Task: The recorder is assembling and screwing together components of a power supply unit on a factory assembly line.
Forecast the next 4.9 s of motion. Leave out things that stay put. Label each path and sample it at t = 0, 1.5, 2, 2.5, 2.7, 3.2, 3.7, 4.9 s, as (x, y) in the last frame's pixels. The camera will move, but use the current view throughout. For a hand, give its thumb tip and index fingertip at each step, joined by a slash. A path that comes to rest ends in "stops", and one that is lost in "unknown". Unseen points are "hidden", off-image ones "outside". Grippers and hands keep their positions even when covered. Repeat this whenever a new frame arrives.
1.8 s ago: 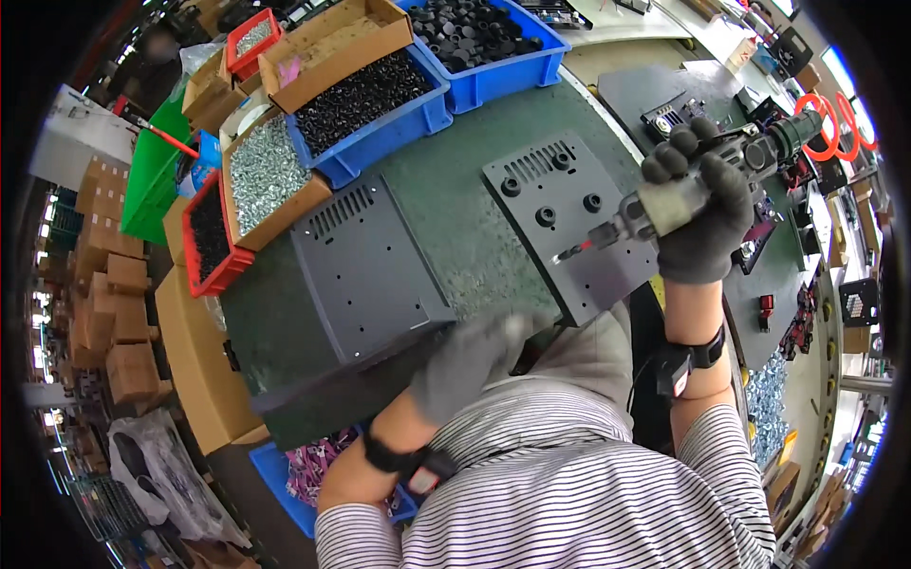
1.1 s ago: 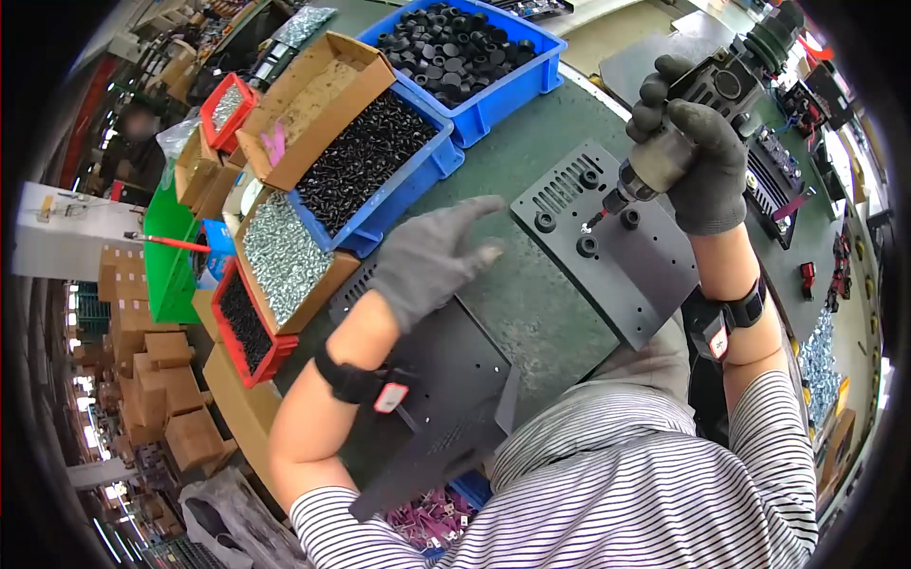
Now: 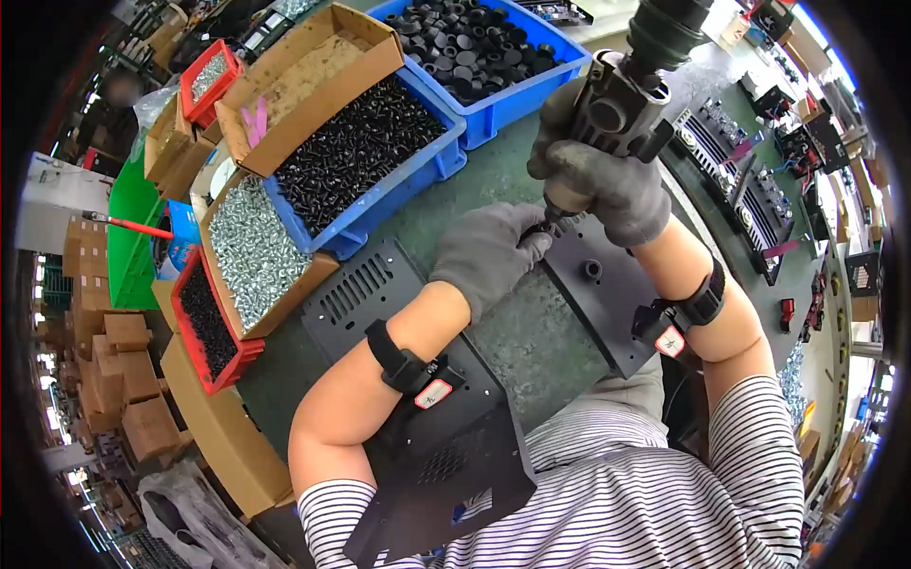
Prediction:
pneumatic screwdriver: (608, 125) (849, 264) (816, 224) (769, 166) (750, 141) (722, 112) (687, 100) (799, 262)
black round rubber foot: hidden hidden hidden (600, 205) (607, 193) (612, 182) stops
left hand: (545, 243)/(536, 226) (597, 212)/(598, 222) (638, 177)/(649, 203) (592, 208)/(585, 183) (592, 206)/(587, 189) (607, 191)/(604, 177) (606, 189)/(605, 177) outside

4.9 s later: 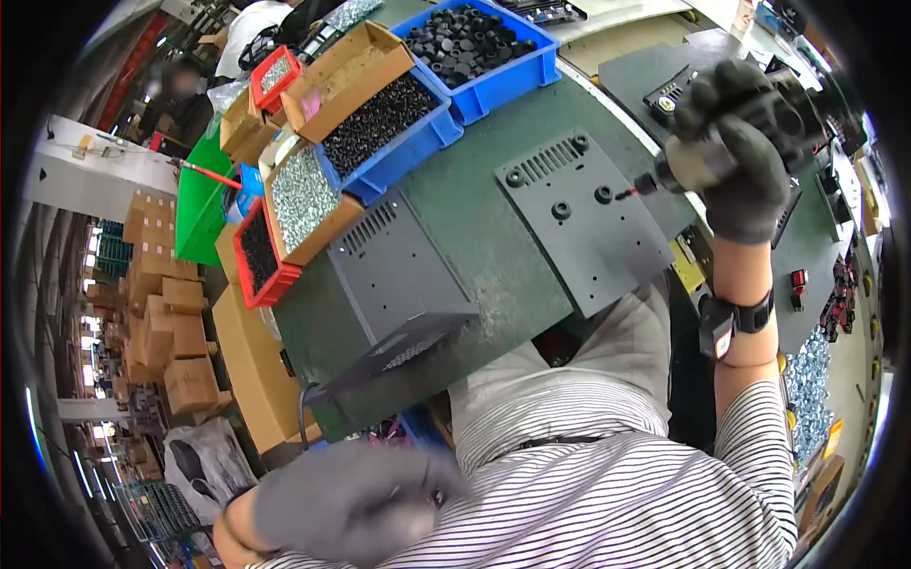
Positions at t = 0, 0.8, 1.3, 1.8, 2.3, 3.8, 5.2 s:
pneumatic screwdriver: (719, 149) (733, 293) (745, 325) (742, 292) (768, 301) (733, 180) (693, 311)
left hand: (444, 528)/(462, 482) (333, 460)/(372, 453) (599, 302)/(623, 298) (588, 279)/(612, 288) (628, 274)/(650, 297) (651, 241)/(640, 233) (557, 267)/(582, 277)
right hand: (737, 133)/(715, 64) (770, 302)/(760, 209) (773, 338)/(797, 253) (767, 308)/(781, 218) (788, 316)/(799, 264) (692, 193)/(692, 155) (704, 329)/(732, 234)

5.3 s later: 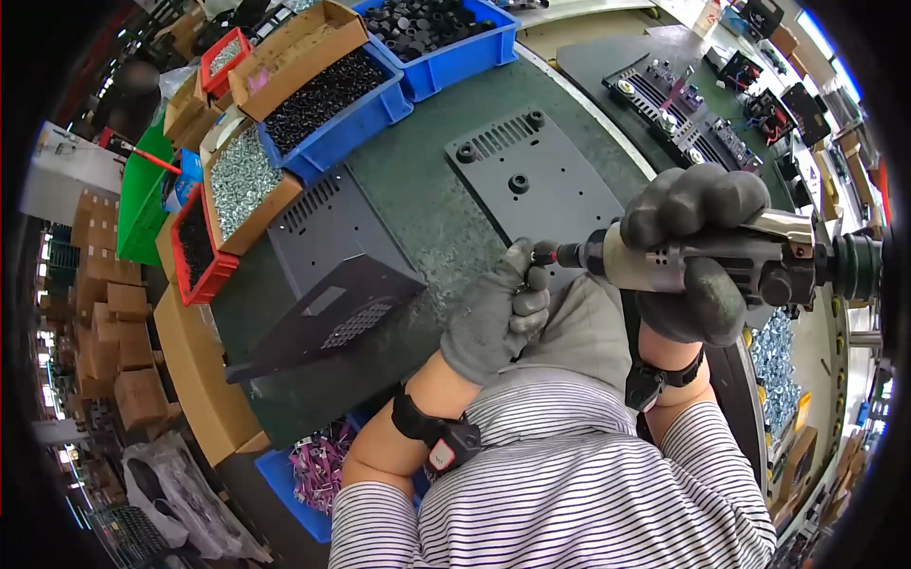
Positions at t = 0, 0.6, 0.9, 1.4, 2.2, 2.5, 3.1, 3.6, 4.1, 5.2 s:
pneumatic screwdriver: (690, 263) (709, 230) (690, 232) (618, 192) (655, 243) (571, 384) (537, 320) (508, 304) (511, 307) (517, 314)
black round rubber foot: (518, 184) (517, 185) (537, 267) (551, 273) stops
left hand: (519, 241)/(546, 252) (524, 201)/(504, 177) (534, 281)/(532, 254) (553, 284)/(542, 269) (610, 332)/(588, 264) (498, 376)/(485, 325) (183, 184)/(199, 175) (193, 214)/(194, 209) (200, 241)/(197, 245) (187, 438)/(215, 418)
right hand: (703, 287)/(727, 183) (750, 229)/(732, 149) (715, 232)/(699, 152) (601, 228)/(579, 153) (779, 243)/(643, 181) (610, 385)/(545, 347) (549, 360)/(520, 320) (510, 329)/(490, 301) (516, 328)/(491, 301) (518, 343)/(504, 304)

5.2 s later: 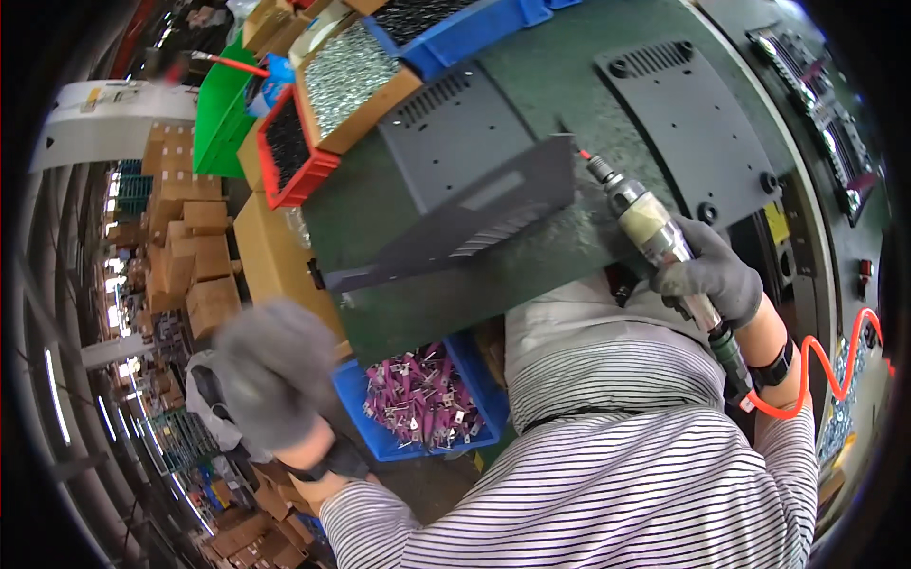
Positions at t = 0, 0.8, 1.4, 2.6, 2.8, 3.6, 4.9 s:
pneumatic screwdriver: (666, 253) (738, 364) (740, 365) (724, 346) (726, 339) (801, 325) hidden
black L-shaped metal panel with rubber feet: (688, 132) (688, 132) (688, 132) (688, 132) (688, 132) (688, 132) (665, 139)
left hand: (263, 369)/(305, 342) (694, 227)/(706, 236) (718, 226)/(706, 210) (706, 224)/(698, 195) (710, 226)/(699, 197) (673, 263)/(656, 236) (438, 295)/(409, 288)
right hand: (667, 285)/(650, 240) (746, 430)/(730, 355) (749, 425)/(735, 364) (724, 381)/(722, 331) (729, 379)/(723, 327) (818, 304)/(800, 312) (790, 204)/(788, 161)

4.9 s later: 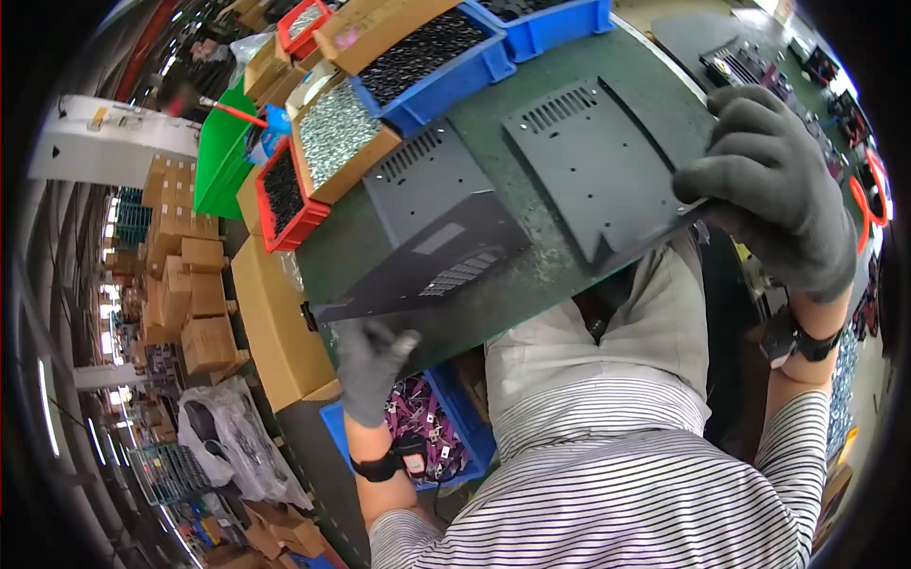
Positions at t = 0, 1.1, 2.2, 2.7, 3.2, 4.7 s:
black L-shaped metal panel with rubber feet: (612, 178) (668, 122) (667, 129) (648, 134) (649, 134) (649, 110)
black L-shaped vented metal panel: (434, 235) (434, 235) (434, 235) (434, 235) (434, 235) (558, 187)
red rocker switch: hidden hidden (776, 132) (760, 106) (737, 84) (779, 106)
left hand: (415, 332)/(391, 326) (428, 236)/(419, 186) (758, 120)/(723, 82) (747, 114)/(722, 76) (759, 96)/(711, 73) (628, 205)/(592, 185)

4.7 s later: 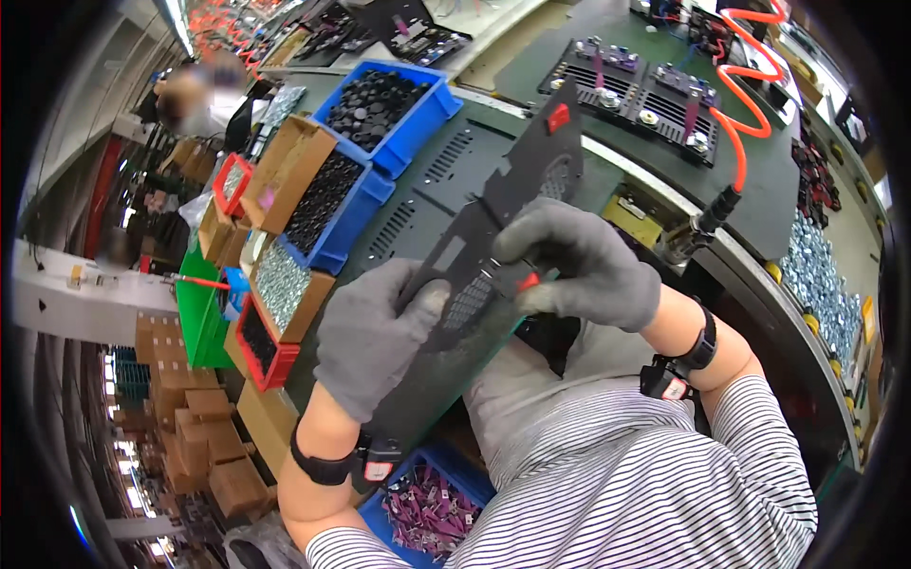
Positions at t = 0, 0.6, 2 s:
black L-shaped vented metal panel: (444, 277) (433, 270) (426, 283)
red rocker switch: (521, 280) (464, 266) (461, 245)
left hand: (448, 289)/(432, 281) (455, 296)/(430, 270) (266, 411)/(276, 404)
right hand: (529, 312)/(510, 259) (478, 274)/(461, 249) (478, 233)/(473, 193)

